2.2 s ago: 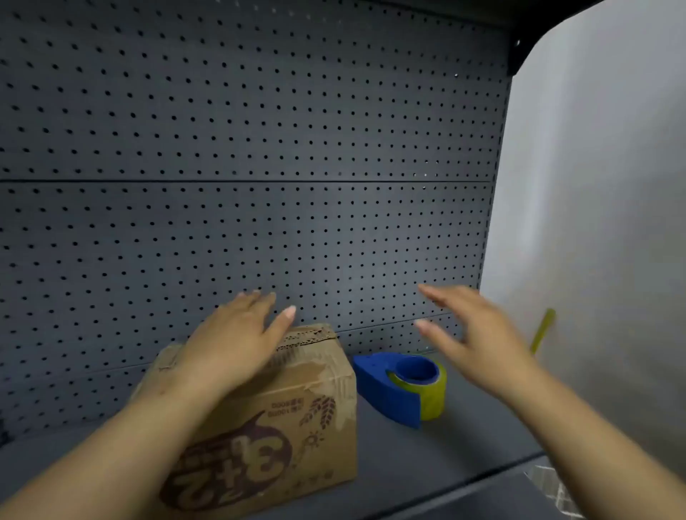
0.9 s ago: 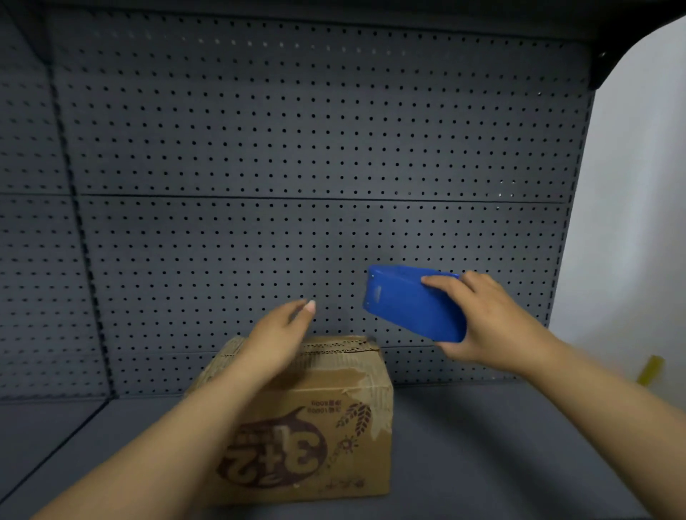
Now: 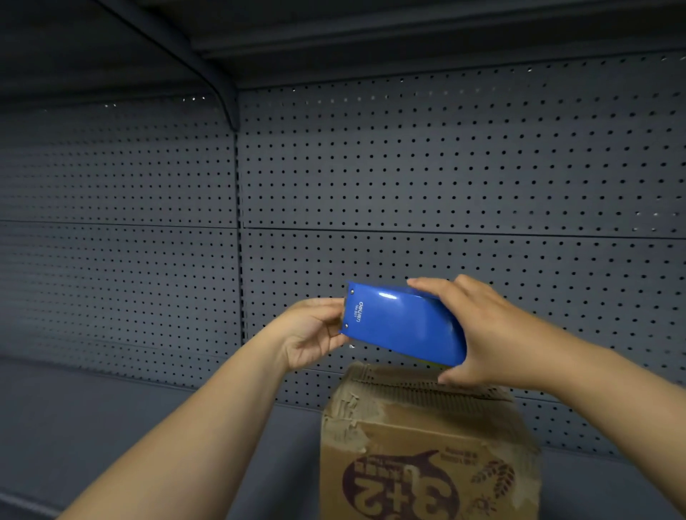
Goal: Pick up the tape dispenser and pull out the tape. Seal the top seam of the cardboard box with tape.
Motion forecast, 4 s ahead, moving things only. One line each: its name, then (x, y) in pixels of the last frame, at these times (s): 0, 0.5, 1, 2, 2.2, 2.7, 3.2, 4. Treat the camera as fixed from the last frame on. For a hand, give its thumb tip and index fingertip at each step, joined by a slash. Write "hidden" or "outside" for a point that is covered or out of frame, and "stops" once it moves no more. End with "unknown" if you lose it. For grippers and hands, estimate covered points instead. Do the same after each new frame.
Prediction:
blue tape dispenser with yellowish tape roll: (409, 324) (381, 319) (406, 310) (426, 363) (427, 363) (434, 363) (437, 362) (540, 380)
left hand: (350, 308)/(364, 306) (339, 302)/(348, 303) (337, 286)/(343, 290) (339, 377)/(329, 383) (339, 380)/(343, 394) (372, 365)/(374, 353) (370, 378)/(372, 360) (374, 378)/(369, 360)
right hand: (431, 381)/(404, 279) (402, 359)/(367, 282) (441, 357)/(403, 270) (456, 390)/(399, 325) (454, 387)/(397, 324) (449, 377)/(403, 330) (467, 375)/(405, 335) (574, 403)/(509, 334)

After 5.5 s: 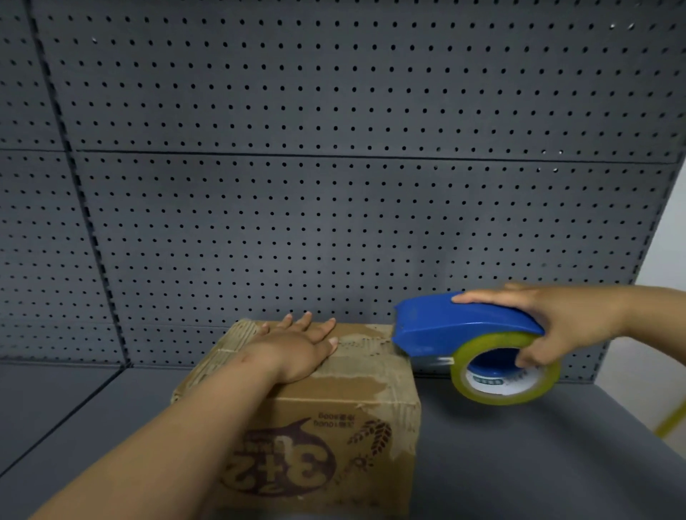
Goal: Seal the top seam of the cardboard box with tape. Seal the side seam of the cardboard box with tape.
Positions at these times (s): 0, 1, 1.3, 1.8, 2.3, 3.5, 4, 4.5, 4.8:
blue tape dispenser with yellowish tape roll: (476, 343) (503, 339) (514, 353) (509, 316) (504, 348) (512, 299) (451, 262) (297, 231) (174, 227)
left hand: (337, 338)/(334, 316) (338, 340)/(337, 317) (339, 339)/(337, 315) (338, 339)/(337, 316) (338, 340)/(337, 316) (346, 328)/(355, 300) (431, 370)/(422, 368) (257, 213)/(267, 216) (212, 205)/(209, 201)
right hand: (511, 366)/(450, 294) (523, 339)/(444, 320) (546, 354)/(459, 325) (543, 324)/(467, 293) (537, 356)/(449, 334) (518, 319)/(481, 268) (457, 284)/(444, 220) (310, 271)/(292, 185) (185, 271)/(169, 177)

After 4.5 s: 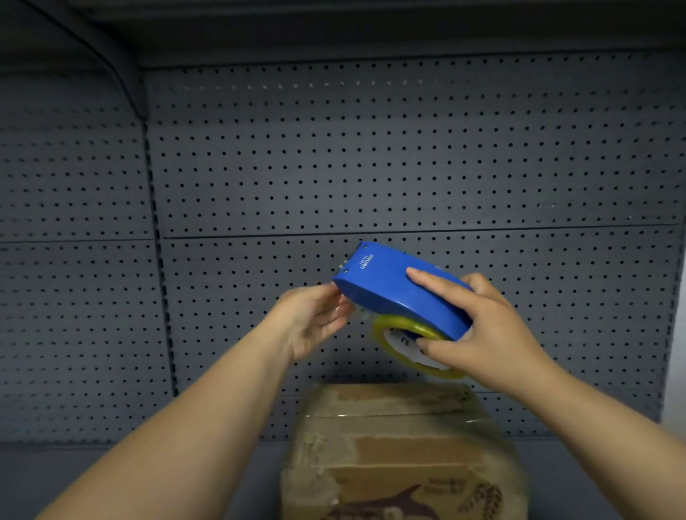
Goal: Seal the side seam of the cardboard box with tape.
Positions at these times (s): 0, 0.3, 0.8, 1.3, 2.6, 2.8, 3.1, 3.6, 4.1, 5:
blue tape dispenser with yellowish tape roll: (407, 305) (313, 308) (247, 362) (201, 469) (225, 453) (219, 456) (216, 476) outside outside outside
left hand: (340, 286)/(347, 288) (297, 281)/(299, 278) (271, 306)/(272, 302) (277, 318)/(271, 319) (305, 370)/(331, 354) (296, 393)/(340, 390) (307, 394)/(341, 394) (305, 391)/(338, 387) (316, 399)/(332, 401) (336, 431)/(347, 402)
right hand: (413, 338)/(410, 269) (316, 344)/(319, 269) (237, 408)/(258, 301) outside/(225, 375) (200, 466)/(264, 379) (185, 478)/(264, 386) outside/(250, 408) outside outside outside

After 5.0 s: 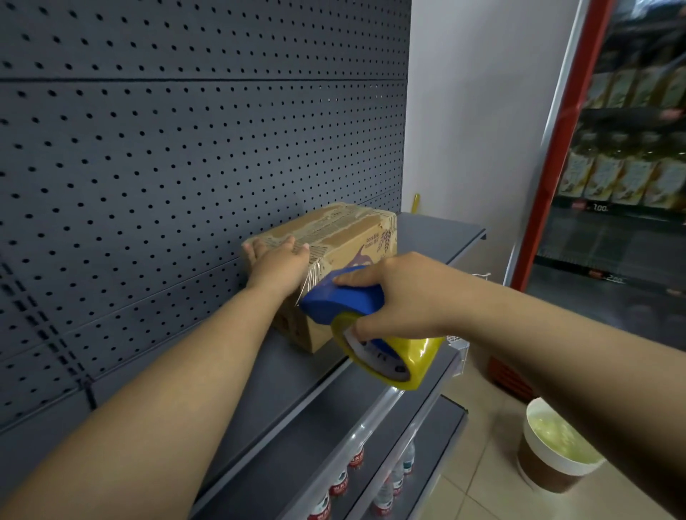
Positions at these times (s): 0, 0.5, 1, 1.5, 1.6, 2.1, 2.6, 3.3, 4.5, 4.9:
blue tape dispenser with yellowish tape roll: (370, 324) (381, 307) (412, 271) (426, 250) (428, 240) (390, 195) (384, 173) (400, 135) (442, 163) (430, 162)
left hand: (304, 242)/(288, 232) (308, 243)/(291, 232) (297, 232)/(304, 237) (329, 281)/(303, 238) (333, 287)/(303, 236) (248, 213)/(256, 232) (239, 235)/(262, 256) (264, 170)/(280, 186) (385, 136)/(391, 133) (372, 144)/(379, 141)
right hand: (347, 317)/(324, 281) (352, 307)/(335, 280) (391, 256)/(380, 214) (415, 235)/(414, 184) (418, 230)/(421, 174) (389, 193)/(394, 139) (382, 172)/(390, 125) (404, 138)/(408, 94) (443, 183)/(442, 130) (430, 176)/(429, 128)

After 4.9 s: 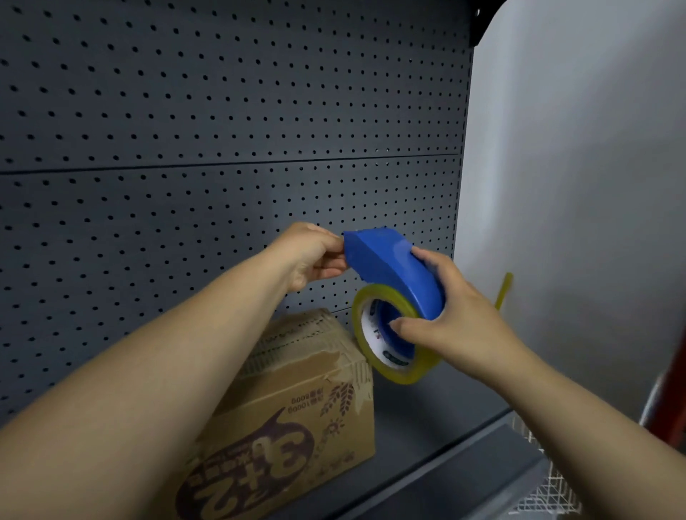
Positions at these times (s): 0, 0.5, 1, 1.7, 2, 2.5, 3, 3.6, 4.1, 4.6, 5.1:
blue tape dispenser with yellowish tape roll: (394, 300) (343, 285) (319, 304) (347, 334) (370, 345) (402, 373) (431, 437) (427, 515) outside outside (462, 357)
left hand: (342, 248)/(349, 247) (334, 245)/(341, 243) (316, 249)/(315, 251) (311, 314)/(314, 321) (339, 290)/(334, 298) (338, 311)/(332, 327) (336, 311)/(328, 325) (335, 310)/(325, 316) (355, 337)/(337, 319) (351, 342)/(330, 316) (355, 341)/(328, 312)
right hand: (386, 326)/(407, 244) (366, 314)/(385, 236) (377, 335)/(392, 260) (367, 359)/(384, 296) (380, 360)/(392, 300) (383, 380)/(399, 311) (407, 448)/(419, 342) outside/(426, 398) (412, 483)/(416, 383) outside/(421, 456) (425, 364)/(432, 300)

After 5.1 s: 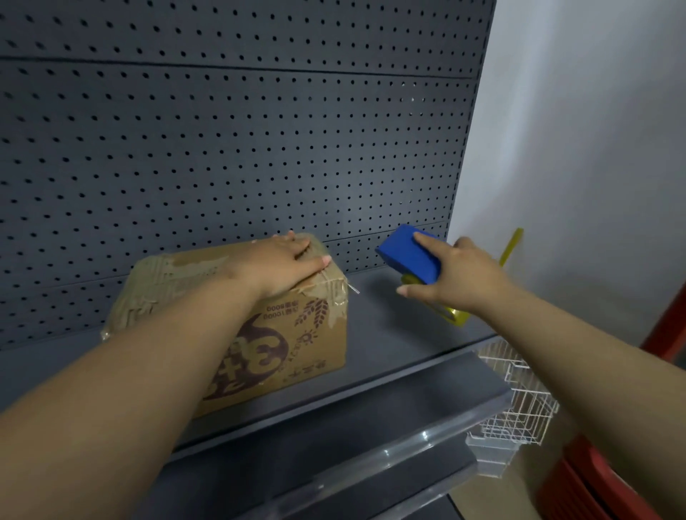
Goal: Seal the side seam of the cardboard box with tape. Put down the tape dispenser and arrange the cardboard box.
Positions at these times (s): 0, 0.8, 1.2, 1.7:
blue tape dispenser with yellowish tape roll: (421, 268) (391, 285) stops
left hand: (331, 257)/(311, 232) (254, 201)/(245, 212) (152, 259)/(153, 278) (84, 276)/(134, 269)
right hand: (397, 285)/(415, 228) (356, 210)/(354, 223) (320, 223)/(295, 255) (347, 224)/(316, 242)

